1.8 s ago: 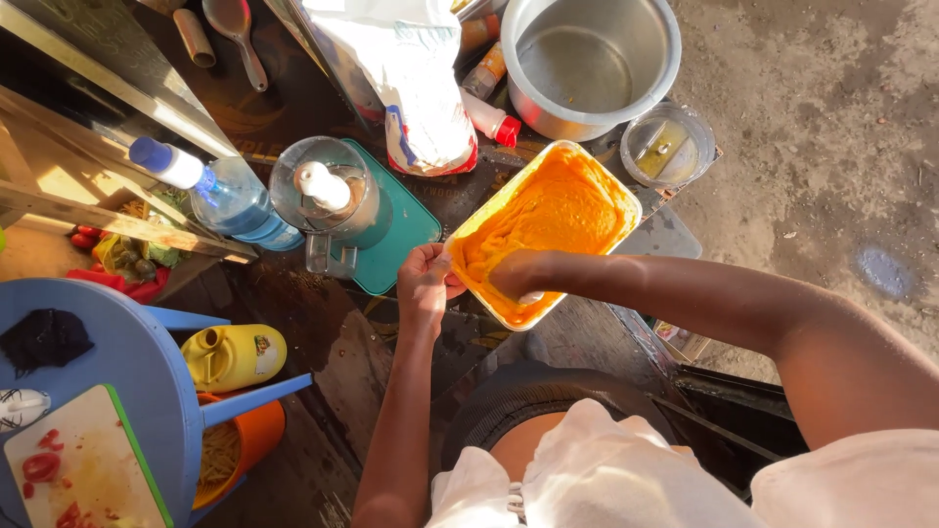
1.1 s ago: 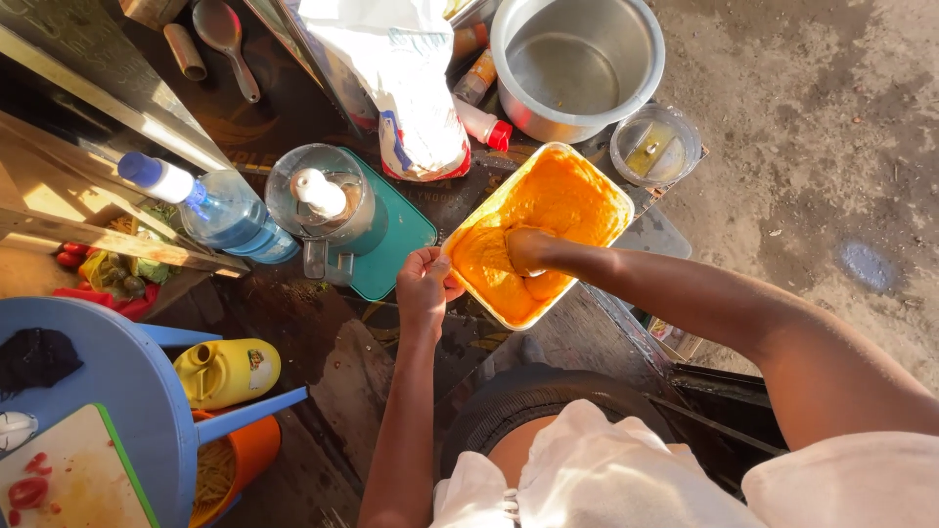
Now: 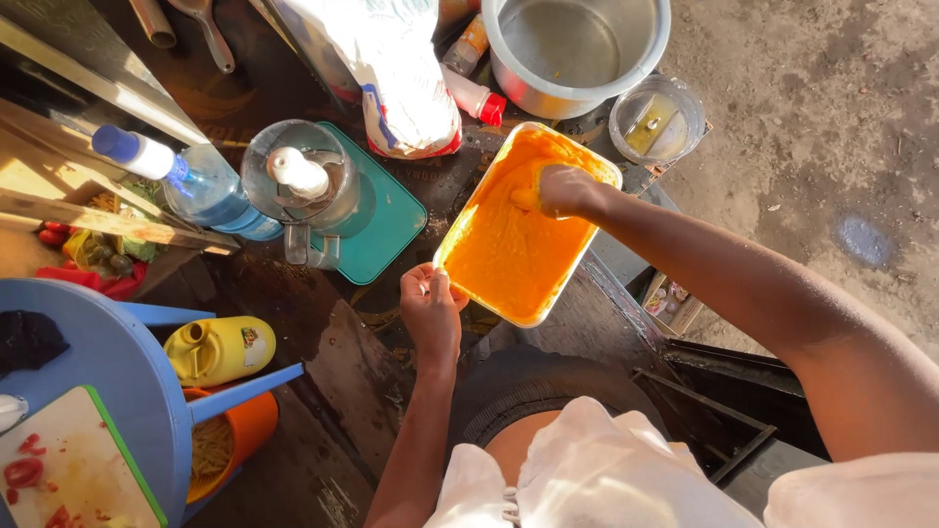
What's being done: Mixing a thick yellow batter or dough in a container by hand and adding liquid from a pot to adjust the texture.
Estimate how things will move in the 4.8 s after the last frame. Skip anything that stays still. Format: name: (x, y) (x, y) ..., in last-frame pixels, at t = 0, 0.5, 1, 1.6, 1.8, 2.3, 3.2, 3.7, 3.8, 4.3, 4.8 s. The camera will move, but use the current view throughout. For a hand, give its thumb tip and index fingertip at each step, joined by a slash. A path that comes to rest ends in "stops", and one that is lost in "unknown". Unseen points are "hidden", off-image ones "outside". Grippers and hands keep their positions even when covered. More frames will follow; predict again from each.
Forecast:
right hand: (547, 207)/(552, 199) (516, 211)/(529, 208) (548, 235)/(551, 230) (529, 188)/(518, 197) (502, 253)/(505, 232) (523, 256)/(512, 240) (497, 238)/(501, 215) (516, 256)/(516, 251) (522, 235)/(529, 217) (523, 253)/(526, 250) (536, 211)/(548, 212)

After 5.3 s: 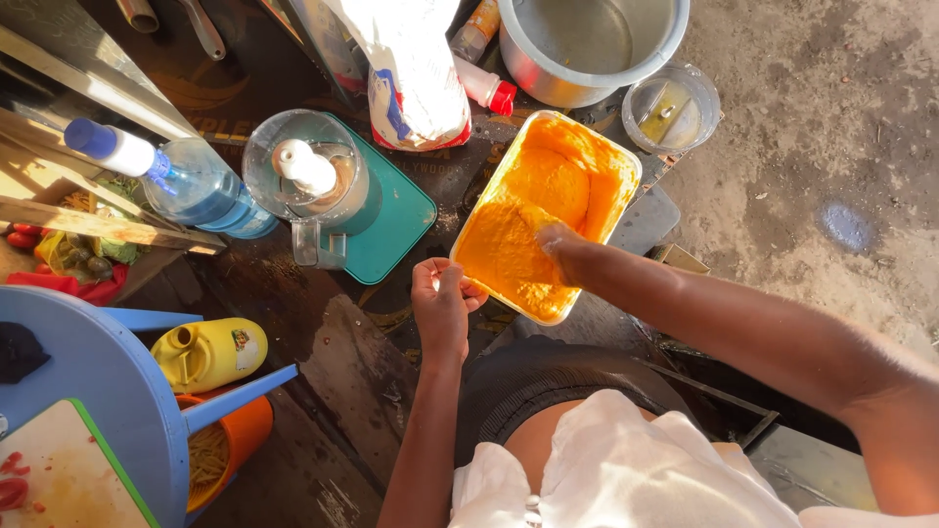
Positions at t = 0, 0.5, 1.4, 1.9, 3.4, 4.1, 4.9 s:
left hand: (455, 261)/(449, 260) (453, 264)/(446, 261) (455, 262)/(446, 258) (455, 260)/(448, 256) (432, 247)/(433, 242) stops
right hand: (526, 229)/(535, 232) (499, 211)/(505, 205) (539, 232)/(548, 226) (532, 223)/(540, 224) (492, 255)/(505, 255) (501, 245)/(509, 248) (529, 250)/(528, 250)

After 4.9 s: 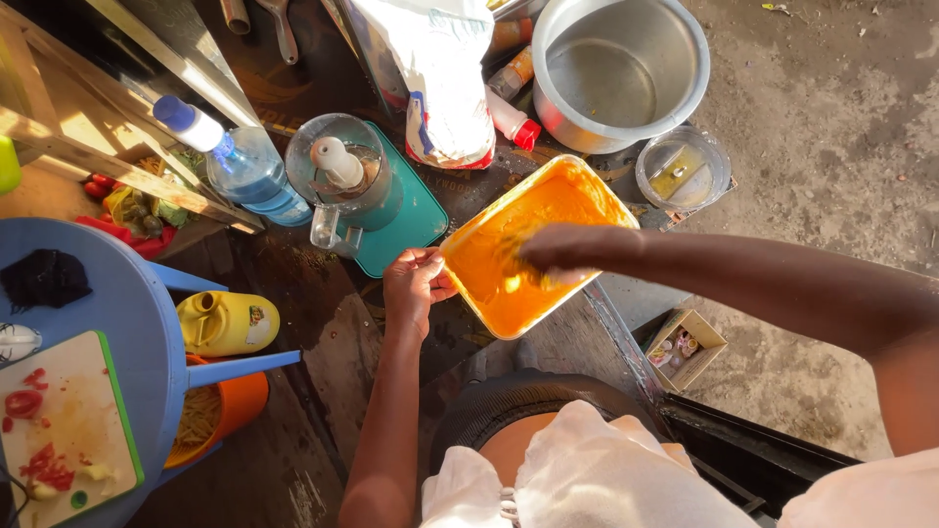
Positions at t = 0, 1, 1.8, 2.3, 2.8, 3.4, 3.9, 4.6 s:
right hand: (525, 275)/(525, 275) (529, 257)/(535, 254) (550, 261)/(552, 251) (511, 268)/(519, 267) (505, 301)/(508, 296) (544, 272)/(543, 267) (551, 240)/(562, 240) (472, 279)/(479, 268)

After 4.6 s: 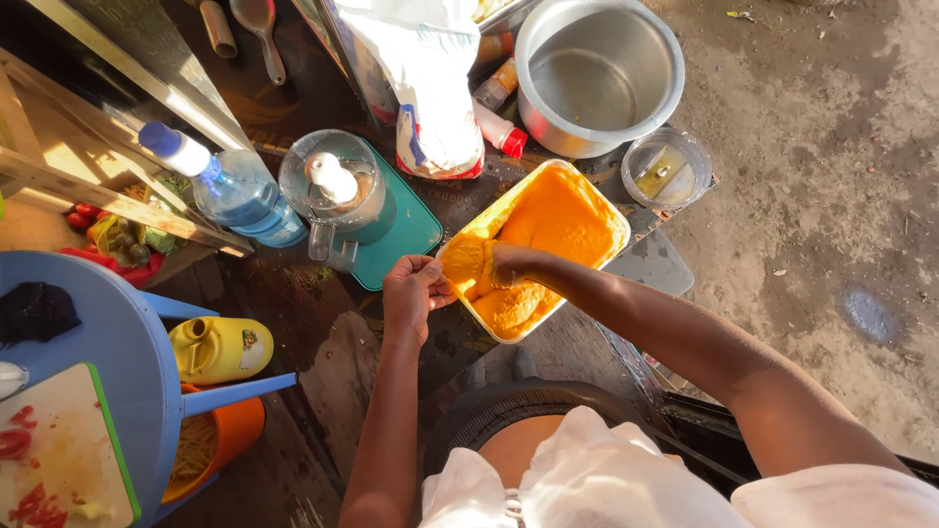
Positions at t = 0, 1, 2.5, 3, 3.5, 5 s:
right hand: (470, 291)/(477, 279) (567, 267)/(570, 265) (529, 246)/(535, 240) (506, 287)/(505, 286) (499, 271)/(510, 262) (522, 236)/(533, 237)

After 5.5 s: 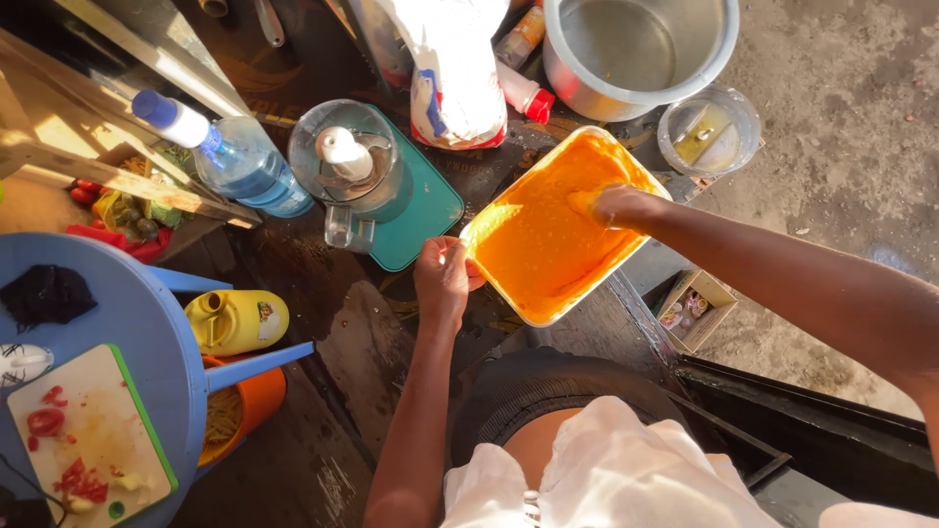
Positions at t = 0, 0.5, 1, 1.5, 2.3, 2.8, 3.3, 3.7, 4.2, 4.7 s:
aluminium pot: (640, 35) (640, 35) (640, 35) (640, 35) (640, 35) (640, 35) (640, 35) (646, 16) outside (676, 18)
left hand: (460, 240)/(459, 239) (470, 235)/(463, 236) (464, 240)/(458, 239) (467, 240)/(460, 241) (462, 243)/(461, 242) (467, 242)/(463, 241) (562, 106)/(540, 105) (611, 31)/(565, 62) (571, 48)/(557, 51) (564, 66)/(551, 80)
right hand: (608, 237)/(592, 216) (552, 239)/(546, 242) (598, 196)/(594, 177) (576, 217)/(568, 221) (535, 224)/(532, 194) (553, 245)/(554, 241) (538, 236)/(532, 238) (528, 281)/(525, 267) (519, 236)/(522, 229) (517, 262)/(518, 257)

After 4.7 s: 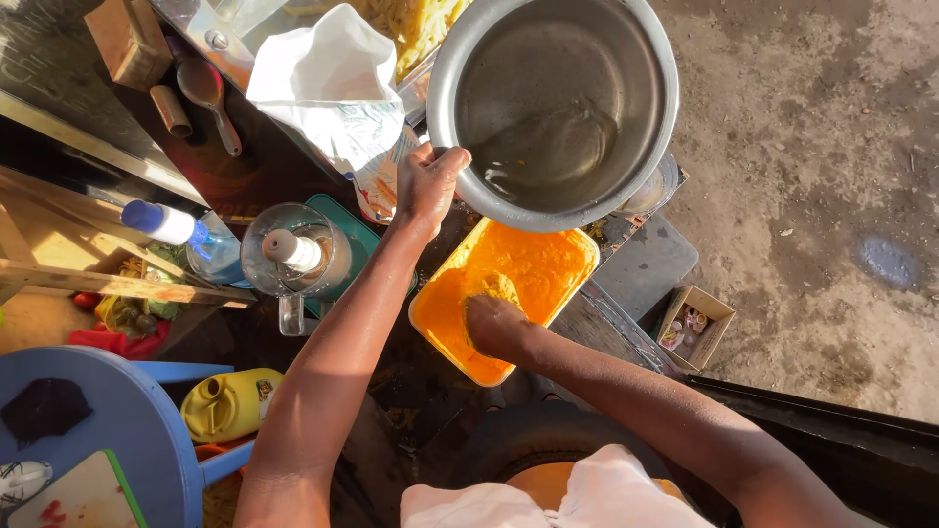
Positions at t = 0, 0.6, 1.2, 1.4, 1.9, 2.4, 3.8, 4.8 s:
aluminium pot: (553, 106) (561, 119) (560, 113) (563, 115) (563, 105) (574, 105) (531, 103) (531, 103)
left hand: (470, 154)/(463, 166) (463, 159)/(454, 178) (482, 162)/(468, 177) (480, 158)/(471, 167) (487, 152)/(479, 161) (510, 142)/(503, 150) (405, 287)/(404, 291) (393, 297)/(401, 295)
right hand: (483, 320)/(485, 314) (486, 322)/(486, 321) (491, 326)/(491, 330) (493, 327)/(491, 334) (482, 333)/(488, 336) (485, 286)/(495, 293) (507, 304)/(517, 300) (518, 302)/(527, 299)

